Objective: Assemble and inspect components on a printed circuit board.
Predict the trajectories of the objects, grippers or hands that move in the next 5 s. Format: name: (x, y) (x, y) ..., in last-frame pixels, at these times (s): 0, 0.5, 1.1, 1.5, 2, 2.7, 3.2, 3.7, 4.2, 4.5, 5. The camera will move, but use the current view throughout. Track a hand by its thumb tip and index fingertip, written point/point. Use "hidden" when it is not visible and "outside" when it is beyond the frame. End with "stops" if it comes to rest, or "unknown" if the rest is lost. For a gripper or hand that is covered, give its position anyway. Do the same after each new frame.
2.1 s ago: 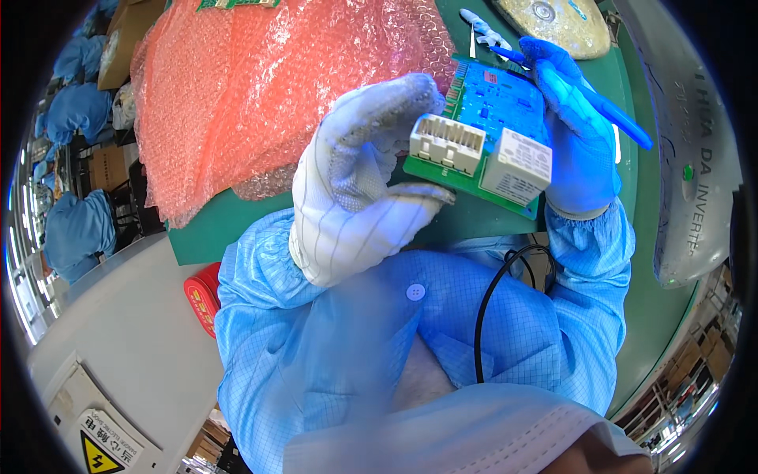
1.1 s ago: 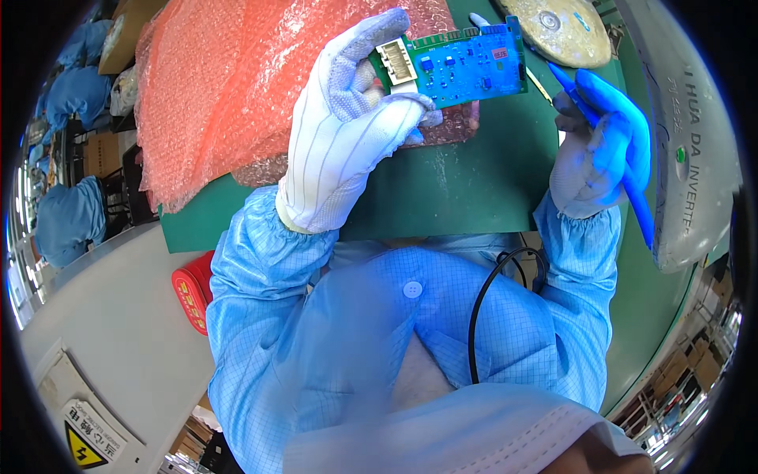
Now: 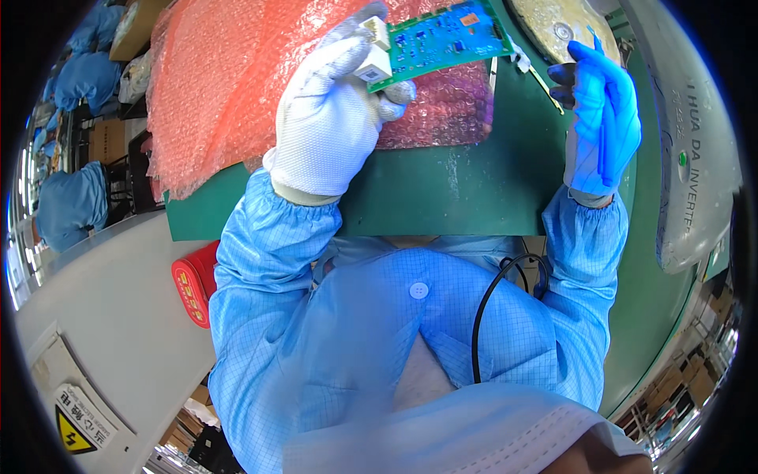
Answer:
green circuit board with white connectors and red sticker: (436, 43) (463, 90) (456, 88) (431, 45) (450, 59) (427, 37) (457, 64) (460, 76) (460, 84) (465, 92) (470, 93)
blue pen: (605, 116) (573, 131) (566, 140) (576, 115) (505, 104) (517, 96) (594, 89) (592, 89) (583, 90) (575, 93) (579, 99)
metal tweezers: (493, 78) (493, 78) (493, 78) (493, 78) hidden hidden (584, 60) (568, 60) (561, 62) (558, 66) (564, 69)
left hand: (342, 41)/(379, 19) (390, 47)/(431, 49) (394, 49)/(417, 47) (385, 50)/outside (412, 78)/(368, 21) (387, 53)/(348, 11) (428, 72)/(396, 34) (446, 79)/(421, 49) (452, 90)/(425, 62) (468, 120)/(451, 77) (469, 121)/(455, 84)
right hand: (599, 75)/(588, 48) (524, 105)/(536, 73) (517, 114)/(529, 84) (558, 81)/(551, 58) (506, 94)/(509, 81) (527, 83)/(519, 70) (548, 72)/(552, 65) (554, 57)/(562, 41) (551, 57)/(554, 43) (539, 65)/(549, 50) (539, 66)/(554, 52)

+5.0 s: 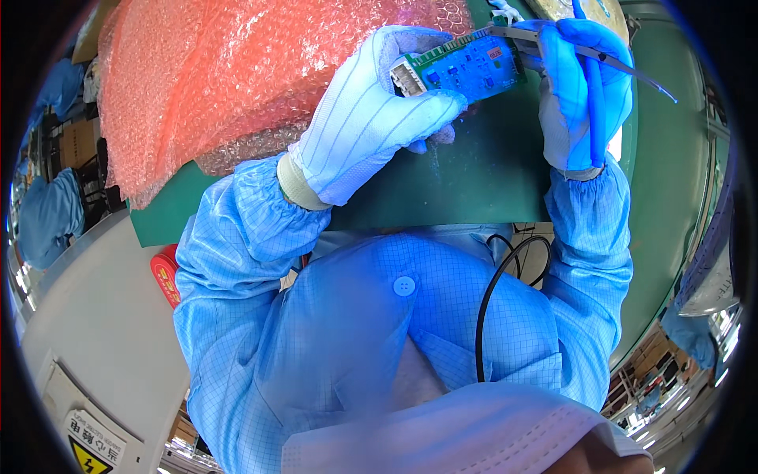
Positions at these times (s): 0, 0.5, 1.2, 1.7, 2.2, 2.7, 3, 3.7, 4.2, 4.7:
green circuit board with white connectors and red sticker: (462, 68) (464, 66) (465, 66) (451, 62) (451, 63) (452, 70) (453, 71) (394, 15) (400, 40) (402, 41)
blue pen: (592, 85) (591, 91) (606, 118) (573, 121) (570, 128) (571, 129) (566, 126) (536, 57) (565, 77) (544, 74)
metal tweezers: (585, 52) (587, 56) (610, 99) (553, 104) (554, 119) (551, 125) (548, 125) (429, 126) stops
cloth-wrapped cleaning stick: (506, 12) (506, 12) (506, 12) (506, 12) (506, 12) (506, 12) (506, 12) (513, 13) (502, 27) (477, 34)
left hand: (460, 104)/(442, 55) (460, 101)/(438, 52) (457, 101)/(439, 44) (449, 96)/(431, 38) (449, 99)/(431, 34) (448, 105)/(431, 34) (451, 106)/(435, 33) (391, 35)/outside (383, 40)/(371, 11) (381, 42)/(370, 16)
right hand: (547, 41)/(566, 28) (548, 48)/(563, 27) (568, 79)/(596, 59) (524, 88)/(530, 73) (524, 91)/(526, 78) (528, 100)/(531, 79) (524, 104)/(523, 78) (528, 40)/(543, 42) (530, 43)/(532, 29) (506, 44)/(511, 26)

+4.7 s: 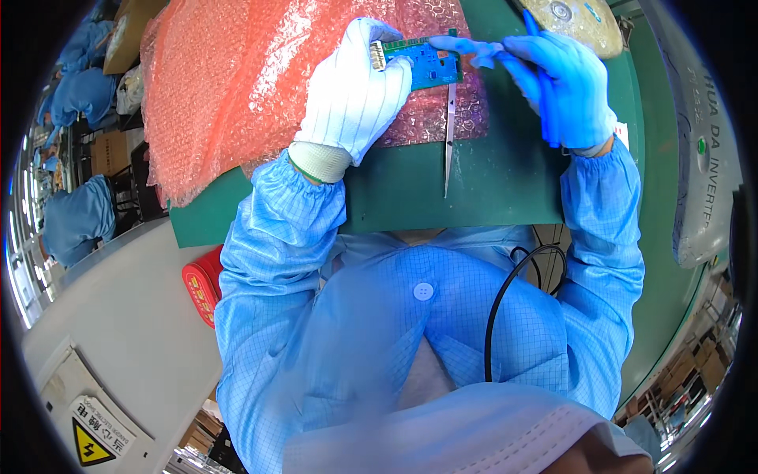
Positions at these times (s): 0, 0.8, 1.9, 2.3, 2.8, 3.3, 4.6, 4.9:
green circuit board with white connectors and red sticker: (420, 63) (420, 66) (418, 64) (423, 64) (418, 65) (418, 63) (430, 63) (462, 68)
blue pen: (544, 81) (537, 91) (539, 90) (555, 94) (547, 94) (540, 94) (604, 92) (608, 91)
cloth-wrapped cleaning stick: (483, 52) (479, 50) (482, 50) (501, 53) (492, 54) (482, 52) (541, 26) (546, 21)
left hand: (403, 64)/(392, 42) (401, 63)/(386, 38) (400, 64)/(386, 36) (404, 63)/(388, 36) (399, 65)/(386, 38) (400, 64)/(386, 38) (418, 67)/(395, 33) (453, 85)/(420, 37)
right hand: (508, 58)/(510, 42) (509, 66)/(517, 60) (510, 68)/(519, 61) (517, 67)/(524, 60) (514, 69)/(521, 63) (514, 69)/(519, 62) (562, 48)/(568, 36) (570, 56)/(571, 38)

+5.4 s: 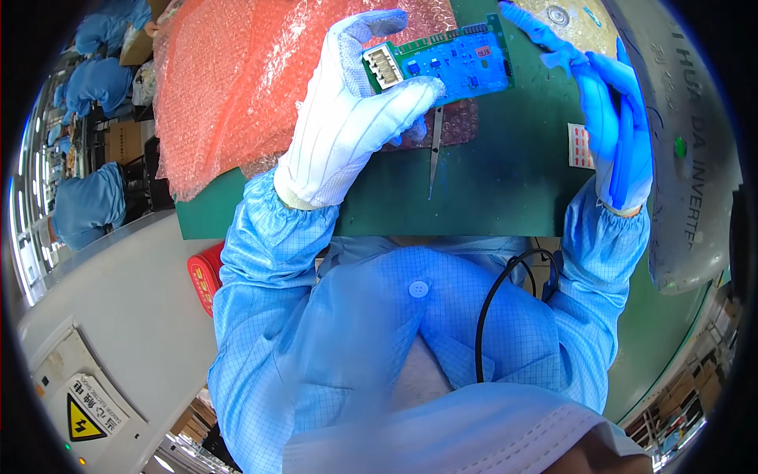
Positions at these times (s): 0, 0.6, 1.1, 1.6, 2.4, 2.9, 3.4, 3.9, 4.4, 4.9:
green circuit board with white connectors and red sticker: (442, 65) (436, 68) (435, 69) (434, 67) (445, 89) (471, 102) (584, 179) (677, 300) stops
blue pen: (623, 128) (582, 133) (581, 128) (576, 89) (587, 136) (600, 97) (712, 218) (550, 179) (522, 142) (334, 45)
metal tweezers: (436, 145) (436, 145) (436, 145) (436, 145) (436, 145) (436, 145) (436, 145) (436, 145) (501, 80) hidden
cloth-wrapped cleaning stick: (560, 51) (513, 69) (516, 66) (514, 33) (503, 61) (503, 61) (503, 61) (503, 61) (503, 61) hidden
green circuit board: hidden hidden hidden hidden hidden hidden (206, 8) outside hidden hidden
pink bubble wrap sheet: (287, 77) (287, 77) (287, 77) (287, 77) (287, 77) (287, 77) (287, 77) (287, 77) (297, 55) (251, 71)
left hand: (436, 93)/(391, 33) (429, 90)/(390, 32) (433, 95)/(394, 44) (431, 94)/(393, 44) (447, 117)/(421, 63) (464, 130)/(444, 66) (332, 18)/(331, 4) outside outside (128, 20)/(139, 1)
right hand: (583, 86)/(579, 55) (535, 79)/(543, 64) (535, 77)/(543, 59) (548, 54)/(558, 41) (547, 93)/(537, 78) (570, 62)/(547, 37) (704, 190)/(706, 187) (526, 151)/(548, 141) (503, 118)/(517, 113) (306, 65)/(308, 43)

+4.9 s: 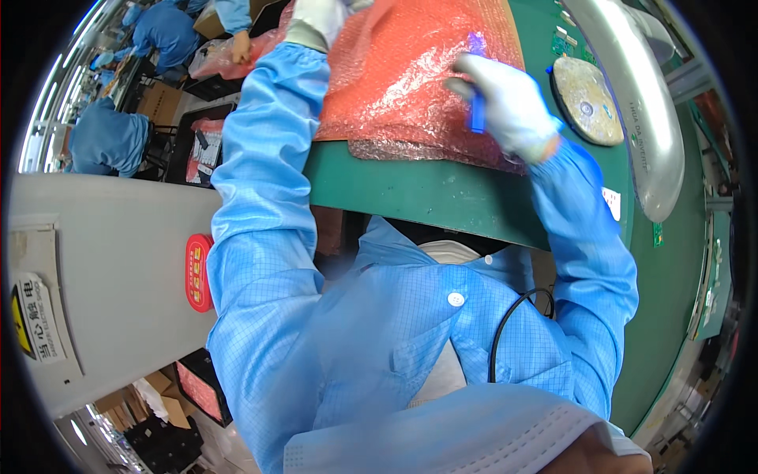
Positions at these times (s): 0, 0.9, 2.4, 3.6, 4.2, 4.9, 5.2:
blue pen: (477, 85) (558, 69) (588, 140) (603, 136) (606, 138) (603, 134) (586, 130)
green circuit board: hidden (375, 16) (555, 124) (539, 92) (541, 93) (538, 94) (506, 69)
green circuit board: hidden (464, 28) (448, 55) stops
pink bubble wrap sheet: (397, 73) (402, 88) stops
left hand: outside (318, 8)/(344, 2) (522, 100)/(532, 117) (492, 76)/(517, 93) (491, 78)/(512, 91) (495, 84)/(509, 87) (473, 60)/(491, 54)
right hand: (456, 88)/(461, 76) (516, 18)/(490, 20) (566, 122)/(557, 115) (576, 123)/(577, 105) (574, 126)/(574, 112) (576, 119)/(576, 105) (566, 110)/(574, 110)

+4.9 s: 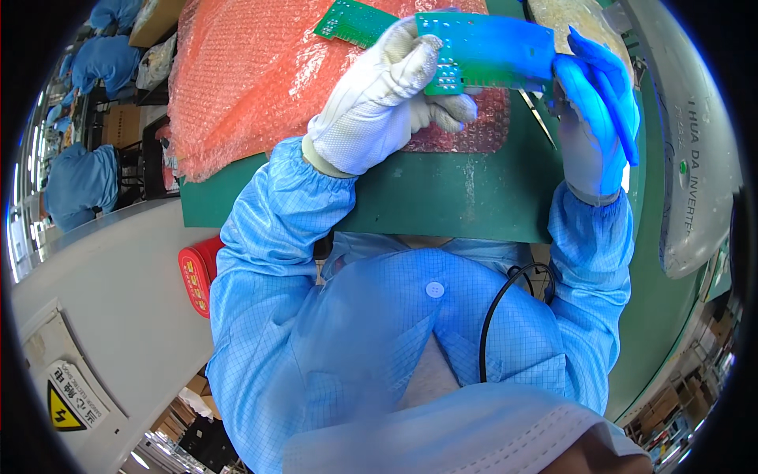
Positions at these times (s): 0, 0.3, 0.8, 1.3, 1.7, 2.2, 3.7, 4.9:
blue pen: (608, 97) (580, 80) (520, 89) (522, 88) (526, 89) (531, 89) (518, 107) (552, 97)
green circuit board: (484, 52) (426, 15) (428, 18) (430, 15) (427, 15) (422, 12) (449, 33) (444, 20)
left hand: (412, 44)/(447, 37) (362, 18)/outside (386, 29)/(400, 3) (387, 34)/(405, 7) (391, 31)/(404, 6) (385, 28)/(397, 4) (441, 70)/(416, 23) (411, 43)/(414, 8)
right hand: (563, 73)/(562, 50) (547, 53)/(559, 51) (526, 80)/(504, 47) (530, 78)/(511, 46) (530, 79)/(513, 49) (533, 76)/(519, 49) (490, 93)/(483, 59) (521, 69)/(528, 40)

